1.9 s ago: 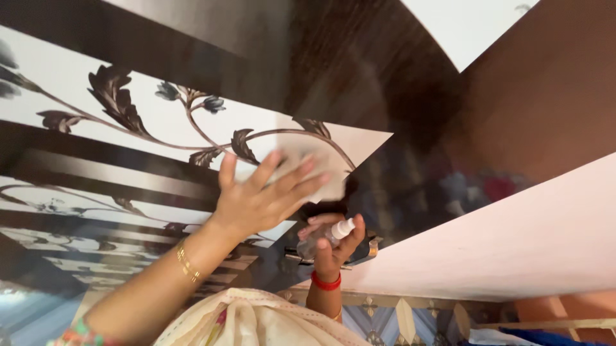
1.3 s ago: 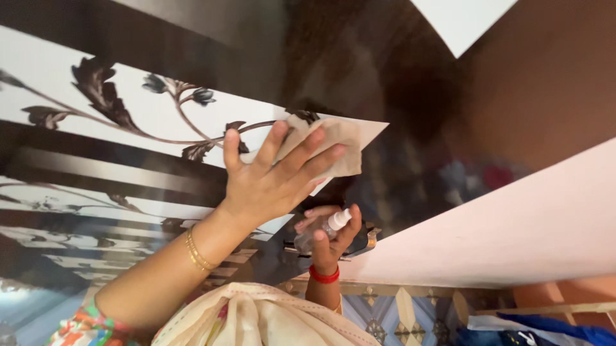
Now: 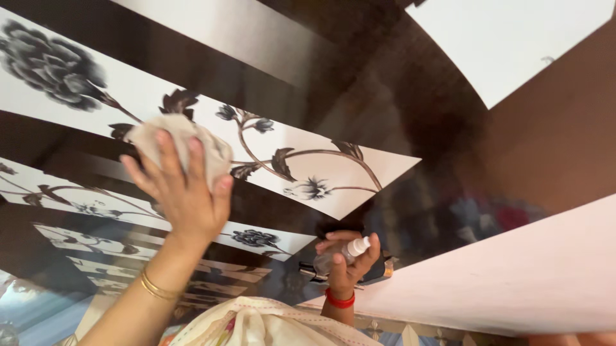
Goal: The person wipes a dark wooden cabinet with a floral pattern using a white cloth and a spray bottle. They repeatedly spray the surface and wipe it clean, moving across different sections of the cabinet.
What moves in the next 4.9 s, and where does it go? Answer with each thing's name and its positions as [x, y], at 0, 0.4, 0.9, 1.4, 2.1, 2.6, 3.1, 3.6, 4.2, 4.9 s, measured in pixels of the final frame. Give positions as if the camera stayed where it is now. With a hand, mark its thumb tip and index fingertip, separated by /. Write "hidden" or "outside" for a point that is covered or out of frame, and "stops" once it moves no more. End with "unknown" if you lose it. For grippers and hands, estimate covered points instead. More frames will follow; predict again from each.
white cloth: [181, 149] [223, 185] [250, 211] [284, 231] [316, 227] [192, 170] [236, 199] [234, 198] [153, 178] [112, 159]
small clear spray bottle: [341, 257] [346, 256] [352, 256] [357, 257] [349, 253] [337, 250] [333, 251] [326, 248] stops
left hand: [228, 185]/[204, 148] [242, 207]/[239, 183] [261, 230]/[267, 209] [281, 235]/[301, 227] [302, 237]/[325, 228] [224, 202]/[208, 174] [246, 220]/[243, 199] [242, 218]/[244, 198] [192, 198]/[162, 167] [164, 183]/[122, 150]
right hand: [337, 257]/[376, 234] [343, 256]/[385, 236] [353, 252]/[398, 245] [356, 251]/[398, 249] [346, 248]/[388, 241] [333, 253]/[375, 233] [330, 251]/[373, 232] [323, 249]/[370, 229] [324, 248]/[369, 233] [322, 245]/[365, 228]

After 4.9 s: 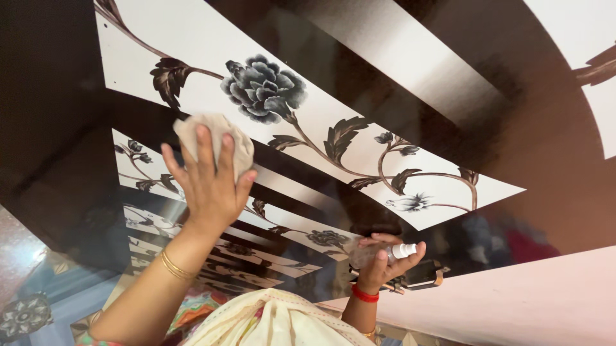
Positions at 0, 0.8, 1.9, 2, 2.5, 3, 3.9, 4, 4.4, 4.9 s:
white cloth: [215, 146] [220, 155] [154, 126] [167, 141] [201, 151] [171, 122] [227, 164] [230, 154] [242, 167] [249, 160]
left hand: [253, 175]/[228, 140] [256, 181]/[227, 142] [207, 155]/[150, 116] [213, 162]/[157, 124] [249, 185]/[216, 143] [230, 160]/[182, 116] [262, 193]/[240, 157] [264, 189]/[244, 152] [269, 193]/[260, 161] [274, 191]/[265, 156]

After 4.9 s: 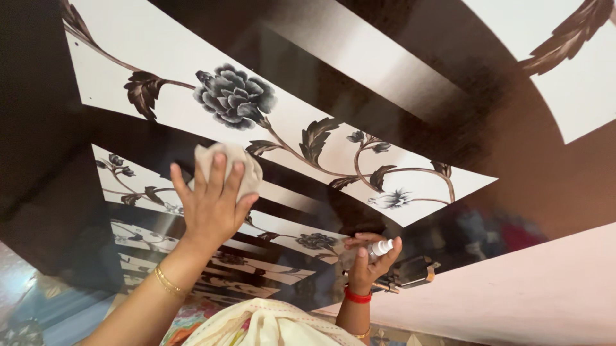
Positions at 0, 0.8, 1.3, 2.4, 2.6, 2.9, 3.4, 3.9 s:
white cloth: [227, 170] [236, 189] [217, 173] [248, 195] [244, 203] [240, 182] [250, 184] [255, 189]
small clear spray bottle: [367, 254] [365, 255] [365, 253] [366, 253] [367, 253] [368, 252] [384, 255] [388, 258]
left hand: [256, 198]/[243, 164] [261, 210]/[250, 179] [252, 199]/[231, 165] [265, 215]/[260, 188] [262, 220]/[258, 195] [262, 206]/[254, 178] [278, 204]/[268, 175] [287, 211]/[275, 182]
right hand: [362, 247]/[400, 235] [362, 249]/[400, 237] [362, 249]/[400, 236] [362, 249]/[400, 236] [363, 249]/[401, 236] [362, 247]/[400, 233] [375, 252]/[413, 236] [379, 257]/[414, 237]

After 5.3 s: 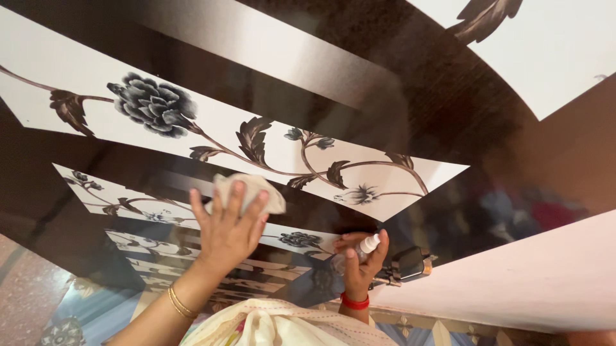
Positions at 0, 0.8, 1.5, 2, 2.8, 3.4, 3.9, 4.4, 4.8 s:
white cloth: [247, 195] [244, 189] [253, 187] [265, 212] [279, 224] [303, 238] [295, 253] [340, 317] [310, 245]
small clear spray bottle: [355, 254] [354, 252] [351, 253] [353, 254] [351, 257] [338, 256] [311, 257] outside [333, 253]
left hand: [264, 218]/[267, 195] [269, 216]/[265, 190] [271, 211]/[276, 189] [267, 223]/[283, 209] [281, 231]/[298, 218] [290, 254]/[307, 237] [302, 279]/[303, 242] [323, 335]/[347, 301] [316, 281]/[322, 240]
right hand: [350, 249]/[383, 229] [346, 248]/[379, 228] [345, 248]/[377, 228] [346, 248]/[381, 232] [344, 255]/[377, 235] [339, 263]/[368, 232] [324, 304]/[335, 270] outside outside

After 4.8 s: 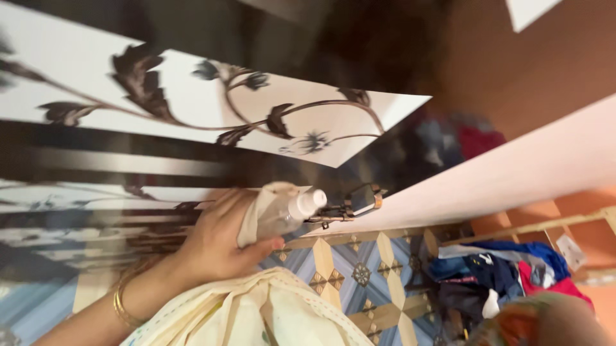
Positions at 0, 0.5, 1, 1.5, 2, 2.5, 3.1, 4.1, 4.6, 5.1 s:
white cloth: [262, 210] [241, 177] [271, 162] [300, 178] [280, 192] [267, 193] [212, 166] [160, 160] [135, 147] [68, 96]
small clear spray bottle: [289, 212] [270, 191] [340, 174] [356, 192] [355, 198] [342, 201] [336, 204] [310, 208] [295, 199] [295, 201]
left hand: [276, 245]/[274, 201] [264, 209]/[248, 161] [249, 180]/[275, 156] [289, 198]/[304, 173] [270, 209]/[286, 188] [277, 204]/[277, 201] [248, 185]/[246, 157] [199, 179]/[182, 148] [172, 167]/[153, 130] [134, 139]/[106, 87]
right hand: [410, 310]/[411, 292] [329, 245]/[358, 183] [317, 180]/[333, 151] [355, 199]/[362, 168] [356, 204]/[362, 177] [345, 206]/[348, 177] [337, 212]/[343, 181] [301, 217]/[311, 182] [284, 200]/[296, 173] [282, 202]/[294, 176]

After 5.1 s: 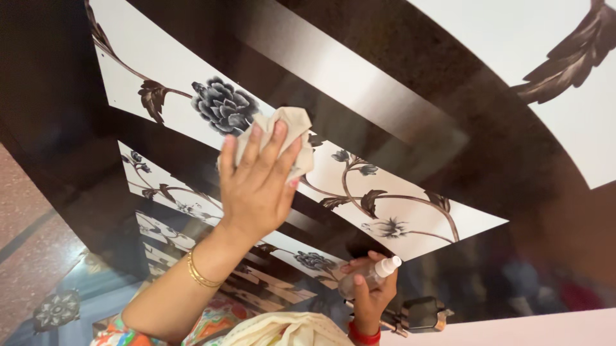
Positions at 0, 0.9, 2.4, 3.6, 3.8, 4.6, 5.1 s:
white cloth: [277, 144] [265, 140] [460, 127] [300, 30] [295, 102] [235, 175] [230, 169]
small clear spray bottle: [368, 277] [348, 274] [356, 271] [360, 270] [358, 272] [356, 268] [363, 273]
left hand: [294, 181]/[300, 147] [288, 177]/[290, 142] [445, 180]/[511, 156] [332, 91]/[331, 31] [313, 138]/[324, 95] [260, 192]/[242, 153] [258, 187]/[236, 147]
right hand: [357, 273]/[373, 255] [339, 272]/[352, 250] [349, 268]/[358, 246] [356, 266]/[367, 246] [353, 268]/[364, 247] [350, 270]/[361, 247] [354, 269]/[367, 249]

